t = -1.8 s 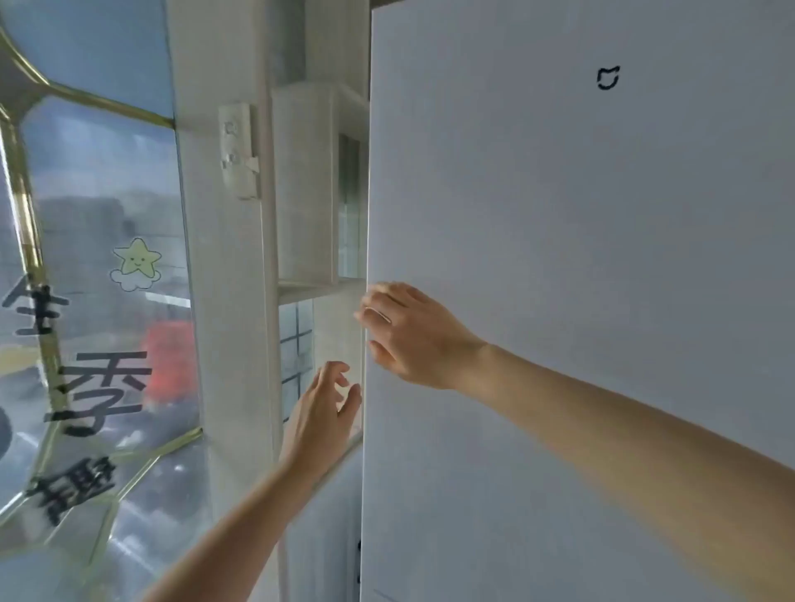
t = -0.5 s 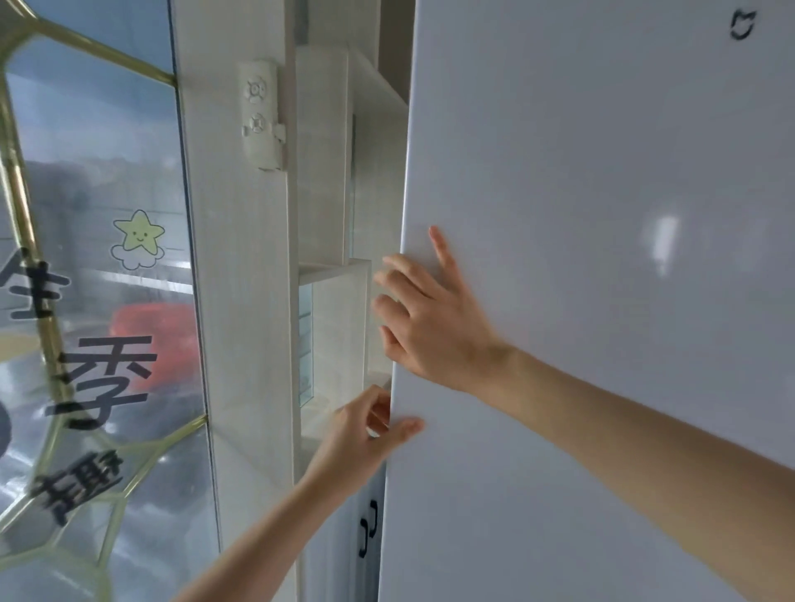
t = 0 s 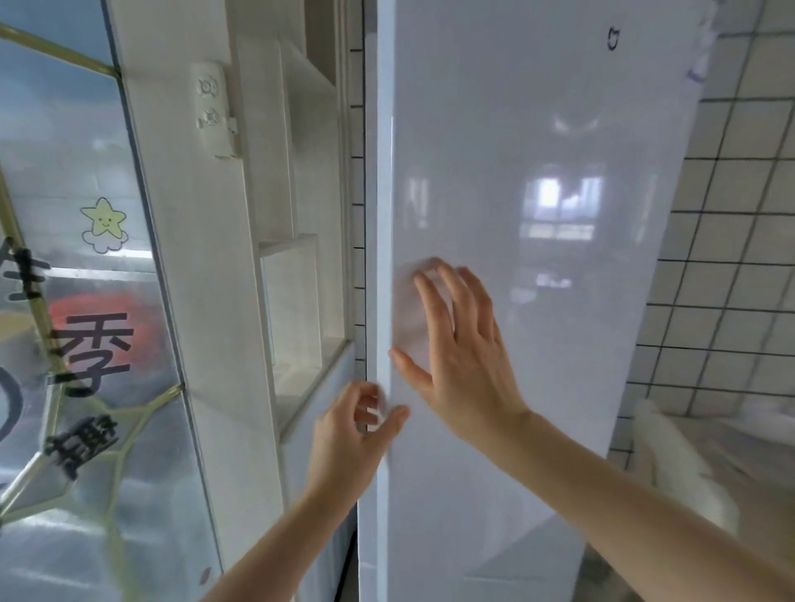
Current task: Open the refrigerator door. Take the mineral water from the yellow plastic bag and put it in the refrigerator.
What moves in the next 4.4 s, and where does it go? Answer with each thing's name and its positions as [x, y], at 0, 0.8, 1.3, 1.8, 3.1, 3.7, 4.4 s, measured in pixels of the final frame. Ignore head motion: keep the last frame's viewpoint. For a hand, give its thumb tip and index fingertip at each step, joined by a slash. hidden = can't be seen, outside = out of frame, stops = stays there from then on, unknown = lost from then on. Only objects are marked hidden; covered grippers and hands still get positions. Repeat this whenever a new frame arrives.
white upper refrigerator door: [522, 310] [590, 357] [745, 371] outside outside stops
left hand: [406, 408]/[388, 400] outside/[702, 532] outside outside outside outside outside
right hand: [394, 344]/[425, 275] outside outside outside outside outside outside

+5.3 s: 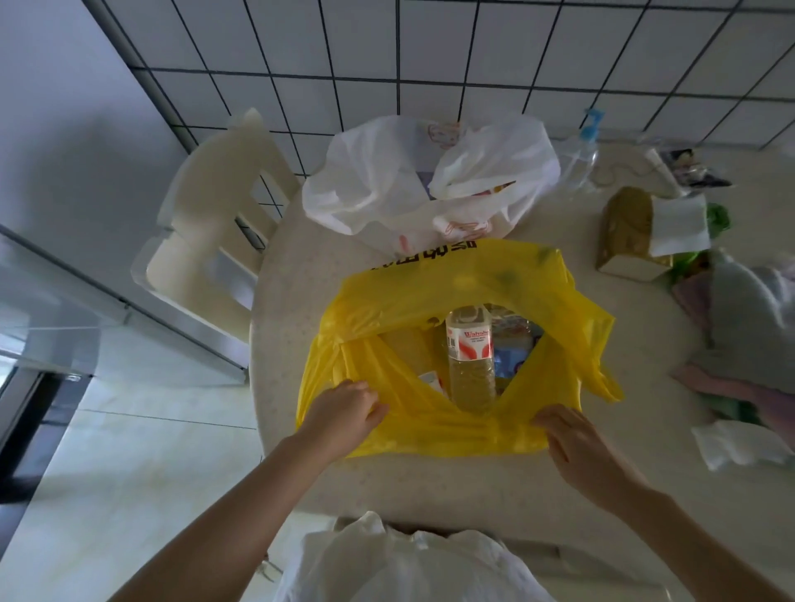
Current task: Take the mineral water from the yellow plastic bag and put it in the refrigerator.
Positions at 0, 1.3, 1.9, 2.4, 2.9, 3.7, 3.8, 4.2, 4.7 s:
yellow plastic bag: [453, 354] [463, 334] [471, 322] [469, 332] [464, 337] stops
Ganten water bottle with blue label: [509, 348] [509, 348] [509, 348] [509, 348] [509, 348] [508, 348] [508, 348] [508, 358] [518, 402]
Ganten water bottle with blue label: hidden hidden [543, 310] [543, 310] [543, 310] [544, 312] [545, 314] [550, 332] [569, 359]
left hand: [388, 403]/[371, 412] [389, 301]/[402, 241] [412, 276]/[417, 231] [385, 300]/[383, 269] [415, 410]/[419, 361] [533, 287]/[511, 258] [535, 291]/[512, 268] [546, 329]/[517, 290] [554, 409]/[532, 353]
right hand: [551, 440]/[535, 425] [508, 278]/[526, 280] [567, 231]/[569, 222] [575, 265]/[562, 259] [555, 350]/[572, 298] [550, 260]/[561, 249] [540, 261]/[548, 256] [542, 305]/[562, 291] [568, 361]/[578, 324]

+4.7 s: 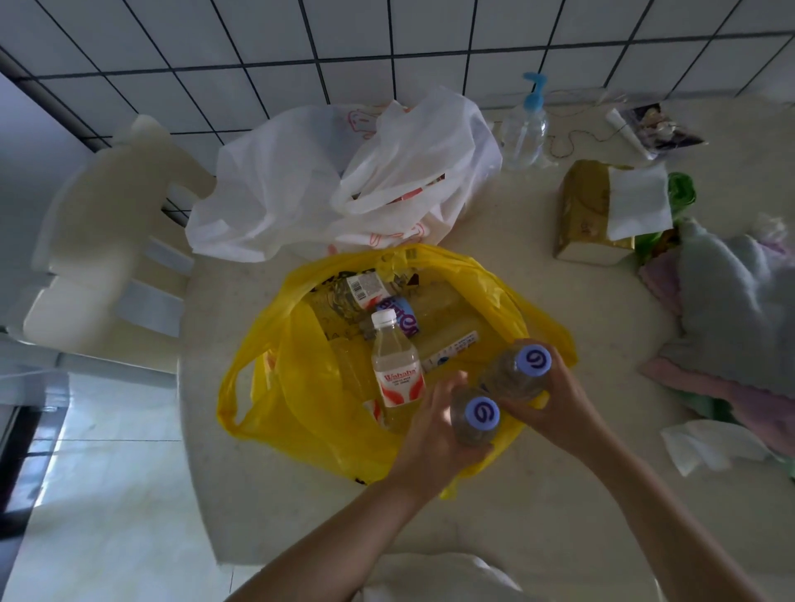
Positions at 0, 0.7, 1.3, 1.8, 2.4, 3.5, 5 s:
Ganten water bottle with blue label: [472, 418] [421, 405] outside outside outside outside outside
Ganten water bottle with blue label: [515, 375] [535, 343] [302, 545] outside outside outside outside
left hand: [494, 442]/[469, 376] [444, 433]/[402, 371] outside outside outside outside outside
right hand: [499, 392]/[516, 341] [505, 377]/[511, 340] outside/[267, 552] outside outside outside outside

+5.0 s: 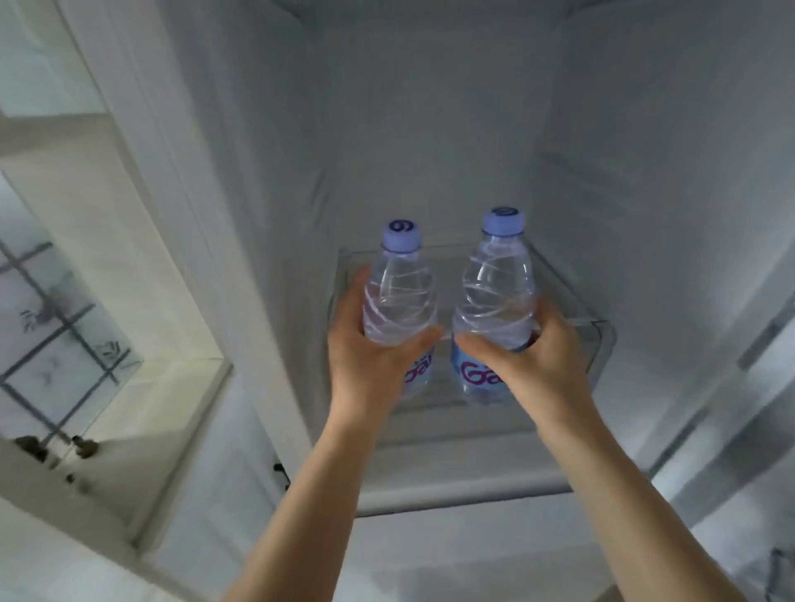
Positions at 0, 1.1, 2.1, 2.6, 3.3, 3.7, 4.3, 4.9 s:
Ganten water bottle with blue label: [400, 310] [408, 234] [359, 197] [361, 197] [344, 224] hidden hidden hidden
Ganten water bottle with blue label: [494, 308] [469, 246] [399, 205] [400, 204] [399, 228] [399, 228] hidden hidden
left hand: [439, 333]/[408, 282] [437, 281]/[386, 242] [366, 228]/[338, 207] [370, 257]/[361, 235] [464, 475]/[474, 450] outside unknown
right hand: [457, 340]/[488, 311] [447, 281]/[473, 246] [389, 237]/[410, 205] [408, 250]/[416, 238] [528, 495]/[534, 468] outside unknown

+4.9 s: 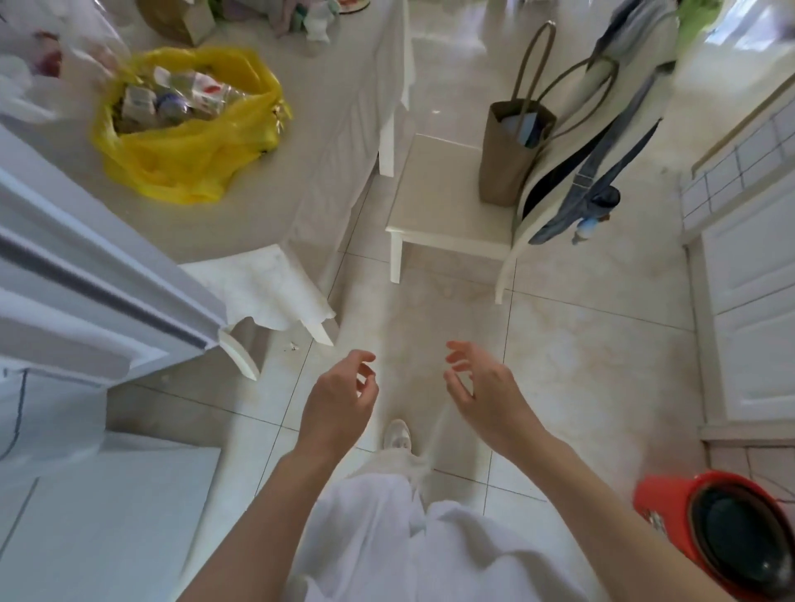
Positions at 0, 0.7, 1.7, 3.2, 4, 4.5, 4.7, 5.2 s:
Wahaha water bottle with white cap and red label: [205, 92] [205, 92] [205, 92] [201, 84] [184, 84] [288, 166] [354, 201] [510, 323]
clear water bottle with blue cap: hidden hidden [193, 32] [197, 63] outside [244, 65] [310, 112] [446, 240]
left hand: [370, 377]/[376, 360] [343, 200]/[343, 194] [243, 125]/[241, 124] [223, 71]/[187, 90] [192, 52]/[172, 94] [286, 147]/[268, 172] [344, 179]/[335, 211] [485, 300]/[501, 346]
right hand: [449, 371]/[446, 343] [397, 172]/[390, 162] [275, 82]/[267, 77] [187, 88]/[211, 101] [175, 18]/[183, 59] [266, 100]/[235, 123] [328, 149]/[290, 164] [454, 266]/[414, 281]

